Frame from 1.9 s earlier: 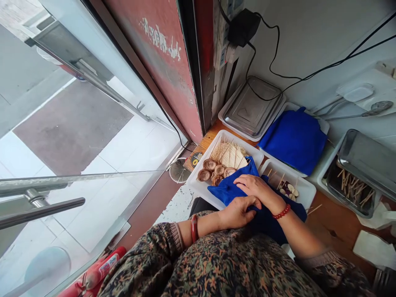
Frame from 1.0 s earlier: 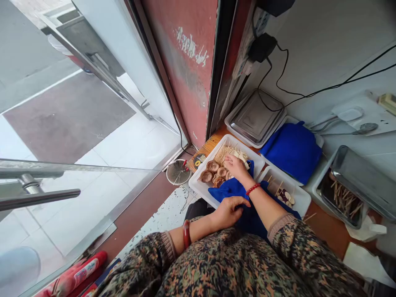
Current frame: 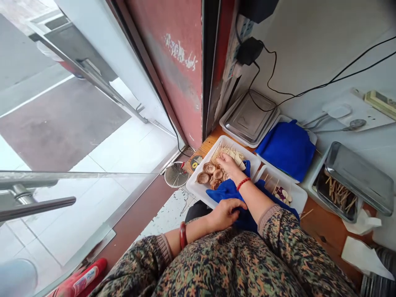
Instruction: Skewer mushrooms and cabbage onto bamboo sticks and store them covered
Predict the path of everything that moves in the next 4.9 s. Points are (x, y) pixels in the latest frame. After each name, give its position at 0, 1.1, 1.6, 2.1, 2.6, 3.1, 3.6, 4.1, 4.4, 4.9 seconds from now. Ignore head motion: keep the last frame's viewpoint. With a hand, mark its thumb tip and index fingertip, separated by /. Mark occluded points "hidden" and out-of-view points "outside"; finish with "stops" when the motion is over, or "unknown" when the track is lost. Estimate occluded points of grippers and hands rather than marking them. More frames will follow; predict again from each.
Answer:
blue cloth: (226, 191) (233, 189) (226, 189) (234, 187) (241, 186) (257, 191) (260, 196) (253, 200) (252, 199) (247, 201)
left hand: (235, 214)/(249, 212) (235, 214)/(248, 212) (234, 211)/(245, 208) (245, 211)/(255, 204) (242, 213)/(236, 191) (237, 211)/(240, 204) (251, 223)/(253, 215) (223, 192)/(217, 186) (218, 189)/(217, 180) (214, 186)/(220, 176)
right hand: (216, 159)/(217, 159) (219, 169)/(218, 170) (213, 158)/(213, 162) (250, 179)/(239, 181) (256, 195)/(248, 192) (288, 187)/(292, 188) (289, 192)/(290, 190) (275, 190)/(275, 188) (272, 189)/(271, 187) (261, 186)/(260, 185)

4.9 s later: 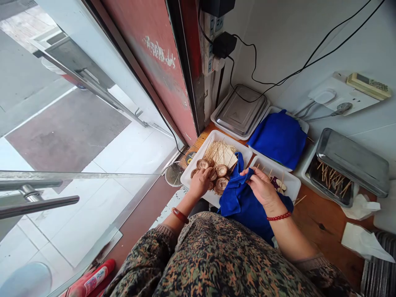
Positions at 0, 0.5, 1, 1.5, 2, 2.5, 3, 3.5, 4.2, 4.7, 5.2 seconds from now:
blue cloth: (235, 188) (234, 187) (239, 179) (230, 188) (231, 194) (230, 189) (228, 192) (224, 191) (220, 189) stops
left hand: (207, 179)/(213, 169) (212, 180)/(210, 172) (231, 203)/(227, 188) (234, 211)/(237, 202) (231, 211)/(233, 199) (230, 210)/(232, 199) (229, 211)/(231, 199) (224, 205)/(225, 196) (216, 190)/(214, 176) (215, 192)/(215, 178) (218, 195)/(218, 183)
right hand: (247, 174)/(246, 173) (246, 175)/(244, 173) (256, 171)/(256, 168) (237, 174)/(228, 170) (214, 163)/(216, 168) (218, 156)/(219, 159) (214, 157)/(218, 162) (214, 158)/(219, 164) (214, 157)/(216, 164) (199, 154)/(202, 155) (211, 155)/(211, 158)

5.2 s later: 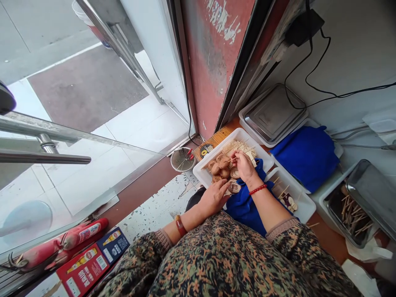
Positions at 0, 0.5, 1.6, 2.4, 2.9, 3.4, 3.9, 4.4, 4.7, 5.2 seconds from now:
blue cloth: (243, 194) (243, 194) (243, 194) (263, 183) (273, 202) (269, 190) (237, 158) (232, 157) (235, 160) (231, 162)
mushroom skewer: (220, 163) (224, 165) (216, 164) (227, 165) (227, 165) (227, 165) hidden hidden hidden hidden
left hand: (229, 196)/(232, 184) (232, 202)/(235, 190) (229, 197)/(233, 187) (243, 207)/(244, 204) (248, 220)/(252, 220) unknown
right hand: (234, 153)/(233, 156) (247, 151)/(243, 152) (226, 150)/(229, 152) (277, 175)/(273, 172) (271, 182)/(270, 181) (290, 161)/(293, 159) (245, 165)/(241, 162) (228, 179)/(226, 182) (245, 191)/(243, 194) (266, 156)/(263, 148)

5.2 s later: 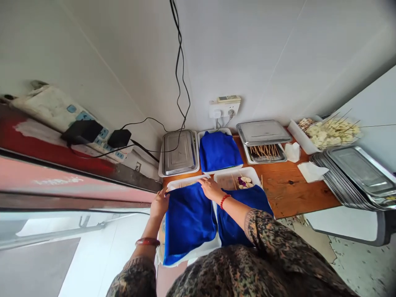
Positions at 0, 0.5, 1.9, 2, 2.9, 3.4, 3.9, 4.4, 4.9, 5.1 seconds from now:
blue cloth: (189, 219) (189, 212) (197, 208) stops
blue cloth: (241, 214) (241, 214) (248, 215) (250, 216) (278, 259) (265, 232) (245, 203) stops
left hand: (167, 194)/(168, 189) (169, 183)/(169, 184) (227, 196)/(226, 198) (229, 201)/(227, 203) (259, 282)/(262, 284) (232, 231)/(229, 235) (216, 173)/(214, 174) (217, 180)/(208, 173) (236, 205)/(225, 192) (239, 213)/(229, 198)
right hand: (202, 186)/(196, 184) (204, 180)/(201, 180) (270, 191)/(265, 192) (273, 193)/(266, 194) (331, 259)/(334, 261) (316, 215)/(317, 217) (263, 168)/(260, 168) (268, 170)/(266, 163) (255, 199)/(250, 187) (254, 208)/(249, 195)

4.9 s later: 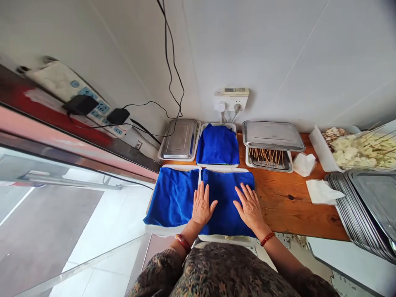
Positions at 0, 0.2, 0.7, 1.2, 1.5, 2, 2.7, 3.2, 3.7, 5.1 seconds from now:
blue cloth: (218, 145) (218, 145) (218, 145) (218, 145) (218, 143) (217, 140) (217, 126) (217, 144) (215, 138) (215, 138)
left hand: (215, 201)/(209, 186) (216, 209)/(211, 193) (210, 200)/(209, 188) (204, 170)/(206, 163) (201, 167)/(204, 163) (198, 156)/(202, 156) (192, 120)/(196, 118) (195, 164)/(200, 162) (204, 170)/(207, 164) (241, 222)/(242, 207)
right hand: (235, 201)/(234, 188) (232, 209)/(230, 195) (234, 201)/(232, 190) (233, 169)/(231, 164) (233, 168)/(232, 163) (235, 148)/(231, 144) (238, 125)/(237, 122) (236, 169)/(233, 167) (229, 171)/(228, 166) (248, 251)/(247, 236)

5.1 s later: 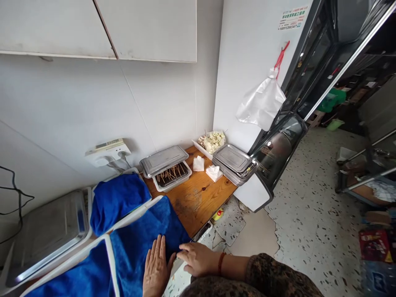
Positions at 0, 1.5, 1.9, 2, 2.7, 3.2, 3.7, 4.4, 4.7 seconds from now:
cabbage skewers on plastic sheet: (215, 141) (215, 141) (215, 141) (215, 141) (217, 140) (215, 139) (211, 135) (203, 152) (202, 173)
left hand: (171, 253)/(162, 237) (222, 153)/(218, 155) (223, 143)/(221, 144) (224, 143)/(222, 144) (225, 128)/(223, 127) (219, 129)/(218, 130) (212, 118)/(211, 121) (199, 129)/(198, 132) (198, 150)/(196, 156)
right hand: (182, 269)/(177, 258) (244, 178)/(243, 182) (237, 160)/(234, 163) (235, 153)/(232, 156) (224, 134)/(222, 134) (228, 131)/(226, 133) (222, 127)/(221, 128) (220, 126)/(219, 128) (214, 143)/(214, 146)

